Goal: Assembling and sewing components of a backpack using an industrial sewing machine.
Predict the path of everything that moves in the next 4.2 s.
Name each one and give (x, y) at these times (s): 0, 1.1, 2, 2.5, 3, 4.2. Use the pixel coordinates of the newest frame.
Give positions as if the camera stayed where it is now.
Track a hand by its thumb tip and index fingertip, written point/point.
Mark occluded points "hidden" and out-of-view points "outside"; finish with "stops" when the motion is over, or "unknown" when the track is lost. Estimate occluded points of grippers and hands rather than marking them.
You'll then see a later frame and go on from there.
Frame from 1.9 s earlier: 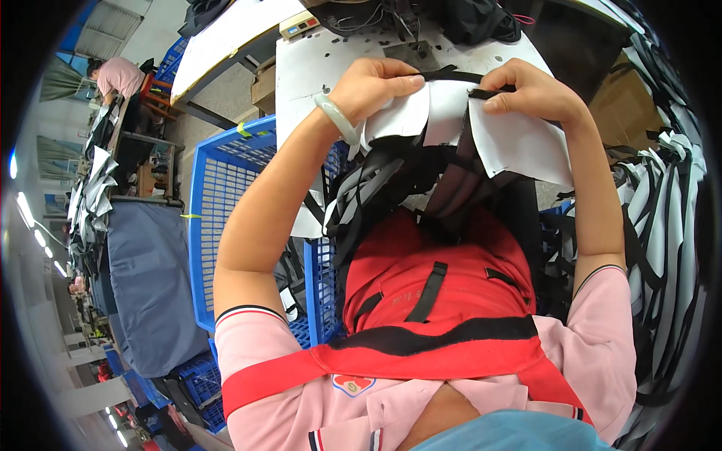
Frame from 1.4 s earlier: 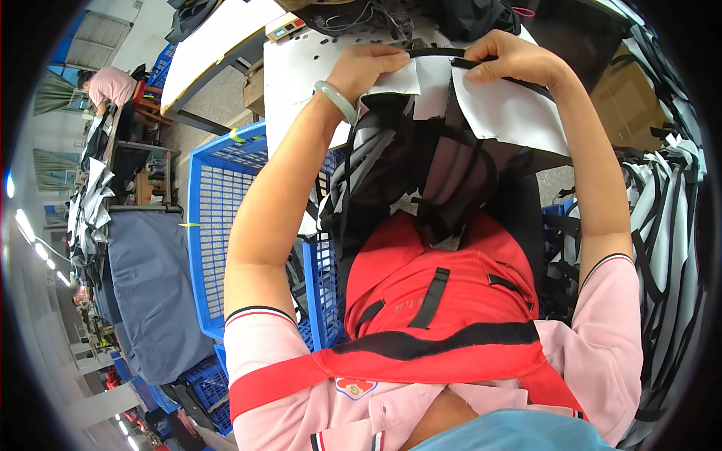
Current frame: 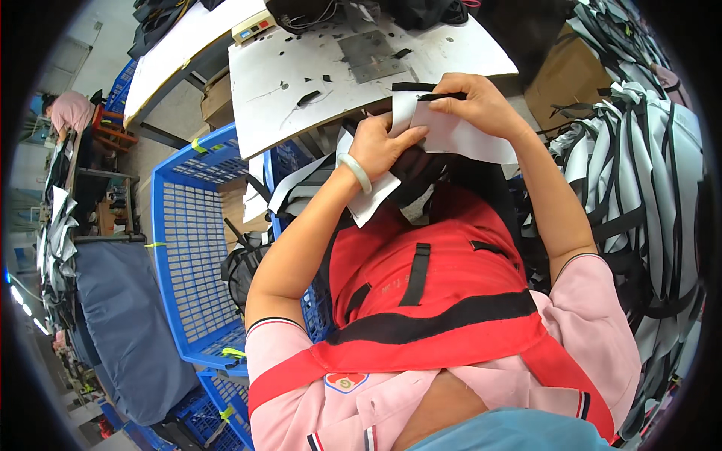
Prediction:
grey and white backpack panel with black straps: (446, 144) (433, 104) (444, 97) stops
grey and white backpack panel with black straps: (322, 189) (293, 191) (287, 189) (285, 181) stops
left hand: (422, 131)/(412, 126) (373, 70)/(375, 93) (397, 54)/(400, 74) (395, 51)/(397, 70) stops
right hand: (437, 107)/(440, 102) (396, 32)/(406, 33) (430, 19)/(437, 23) (432, 18)/(435, 20) stops

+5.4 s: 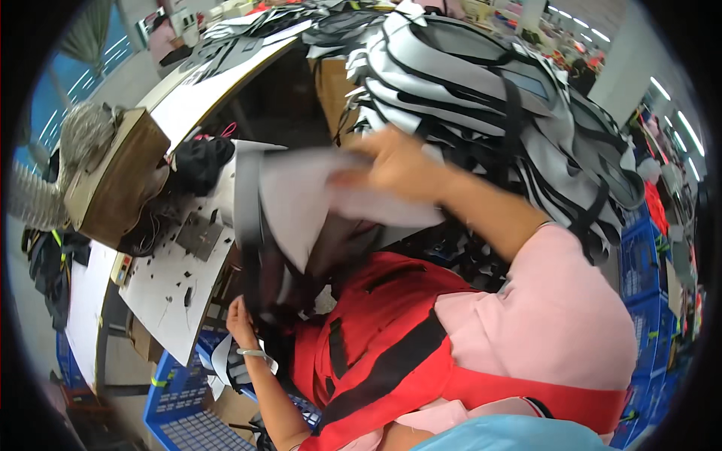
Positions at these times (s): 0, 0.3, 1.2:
grey and white backpack panel with black straps: (310, 220) (550, 82) (481, 82)
left hand: (236, 302)/(239, 299) (265, 284)/(269, 286) (283, 282)/(287, 284)
right hand: (332, 192)/(337, 176) (632, 44)/(624, 47) (553, 91)/(546, 68)

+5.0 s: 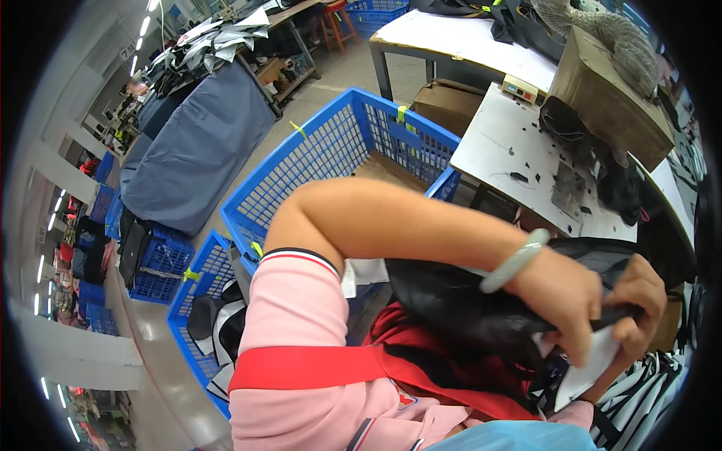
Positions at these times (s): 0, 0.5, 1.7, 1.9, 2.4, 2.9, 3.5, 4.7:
grey and white backpack panel with black straps: (587, 355) (549, 297) (571, 269) (570, 267) (575, 269) (531, 333) (530, 327) (516, 338)
grey and white backpack panel with black straps: (474, 299) (466, 259) (528, 224) (529, 220) (523, 214) (477, 250) (484, 259) (530, 265)
grey and white backpack panel with black straps: hidden hidden hidden hidden hidden (371, 251) (342, 262) (443, 248)
left hand: (571, 364)/(550, 349) (536, 248)/(539, 246) (578, 179)/(576, 181) (577, 175)/(576, 176) (571, 164)/(572, 164) (559, 263)/(560, 253) (399, 248)/(394, 247) (521, 315)/(523, 311)
right hand: (601, 350)/(611, 298) (571, 267)/(570, 267) (599, 200)/(594, 201) (598, 198)/(593, 196) (615, 207)/(609, 207) (546, 302)/(546, 297) (554, 308)/(555, 282) (527, 331)/(530, 321)

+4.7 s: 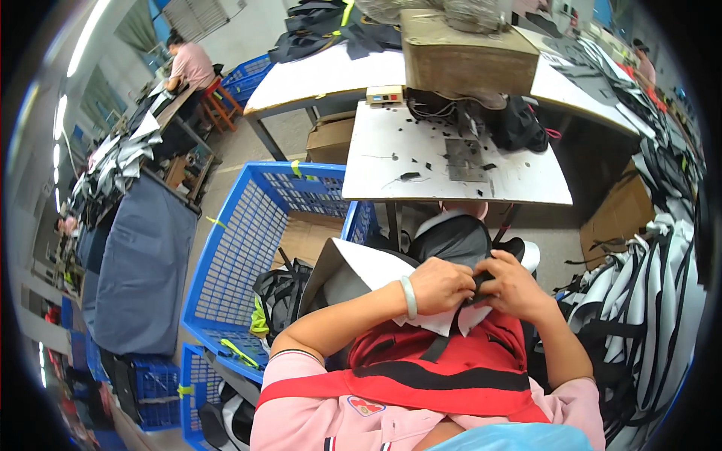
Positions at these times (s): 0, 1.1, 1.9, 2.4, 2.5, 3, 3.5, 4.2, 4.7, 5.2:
grey and white backpack panel with black straps: (485, 310) (512, 239) (505, 227) (510, 245) (500, 246) (501, 258) (692, 224) hidden hidden (690, 277)
grey and white backpack panel with black straps: (453, 246) (493, 242) (491, 230) (501, 247) (494, 249) (492, 254) (685, 219) (699, 232) (695, 268) (686, 277)
grey and white backpack panel with black straps: (355, 276) (423, 222) (426, 208) (385, 251) (367, 259) (386, 272) (353, 278) stops
left hand: (467, 293)/(468, 288) (475, 159)/(475, 160) (460, 135)/(462, 134) (481, 247)/(479, 220) (480, 247)/(480, 233) (439, 243)/(440, 238) (424, 246)/(426, 247) (419, 249)/(417, 248) (414, 254)/(412, 253) (412, 256)/(411, 255)
right hand: (486, 301)/(483, 292) (506, 184)/(521, 190) (493, 154)/(497, 152) (505, 219)/(509, 215) (503, 225)/(507, 218) (518, 244)/(520, 232) unknown

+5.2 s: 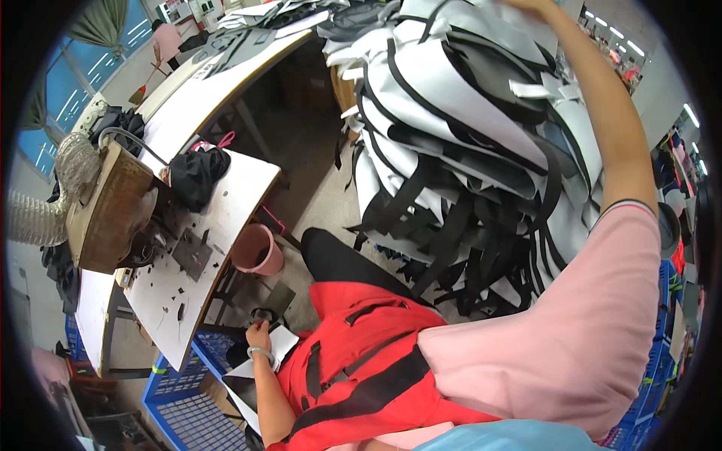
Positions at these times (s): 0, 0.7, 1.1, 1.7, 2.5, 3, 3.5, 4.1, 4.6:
grey and white backpack panel with black straps: (463, 51) (460, 67) hidden hidden hidden hidden hidden hidden hidden
grey and white backpack panel with black straps: (457, 56) (458, 77) hidden hidden hidden hidden hidden hidden hidden
grey and white backpack panel with black straps: (248, 378) (266, 372) (265, 379) (252, 395) (280, 352) (253, 363) (264, 364) (263, 336) (247, 283)
grey and white backpack panel with black straps: hidden hidden hidden hidden hidden (220, 432) (214, 415) (214, 407) (224, 369)
left hand: (266, 320)/(266, 319) (277, 306)/(277, 305) (274, 305)/(275, 304) (286, 380)/(285, 370) (251, 386)/(247, 384) (207, 357)/(204, 353) (209, 340)/(207, 335) (204, 347)/(205, 341) (175, 273)/(177, 263)
right hand: outside (492, 24)/(493, 24) (224, 226)/(209, 226) (273, 354)/(261, 365) (315, 311)/(306, 310) (255, 332)/(227, 315) (235, 358)/(215, 323) (217, 330)/(215, 331) (190, 250)/(196, 249)

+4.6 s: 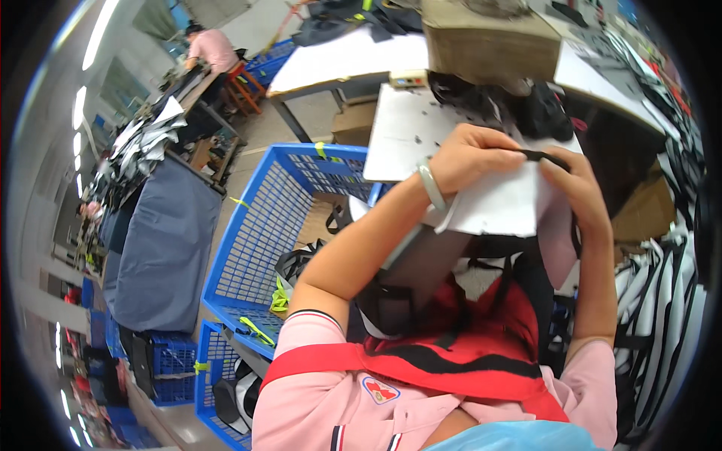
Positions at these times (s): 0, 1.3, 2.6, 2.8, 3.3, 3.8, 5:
grey and white backpack panel with black straps: (547, 242) (514, 203) (428, 271) (456, 278) (460, 275) (450, 296) (464, 278)
grey and white backpack panel with black straps: (434, 254) (431, 214) (384, 289) (405, 275) (392, 254) (406, 252) (422, 267)
grey and white backpack panel with black straps: hidden hidden hidden hidden (310, 278) (310, 278) (340, 252)
left hand: (517, 159)/(521, 156) (480, 124)/(482, 123) (468, 240)/(473, 232) (449, 223)/(451, 216) (360, 255)/(358, 263) (450, 249)/(458, 260) (424, 243)/(418, 240)
right hand: (542, 165)/(534, 166) (503, 129)/(502, 129) (444, 287)/(439, 285) (461, 266)/(460, 260) (462, 262)/(460, 256) (448, 280)/(447, 273) (469, 262)/(467, 257)

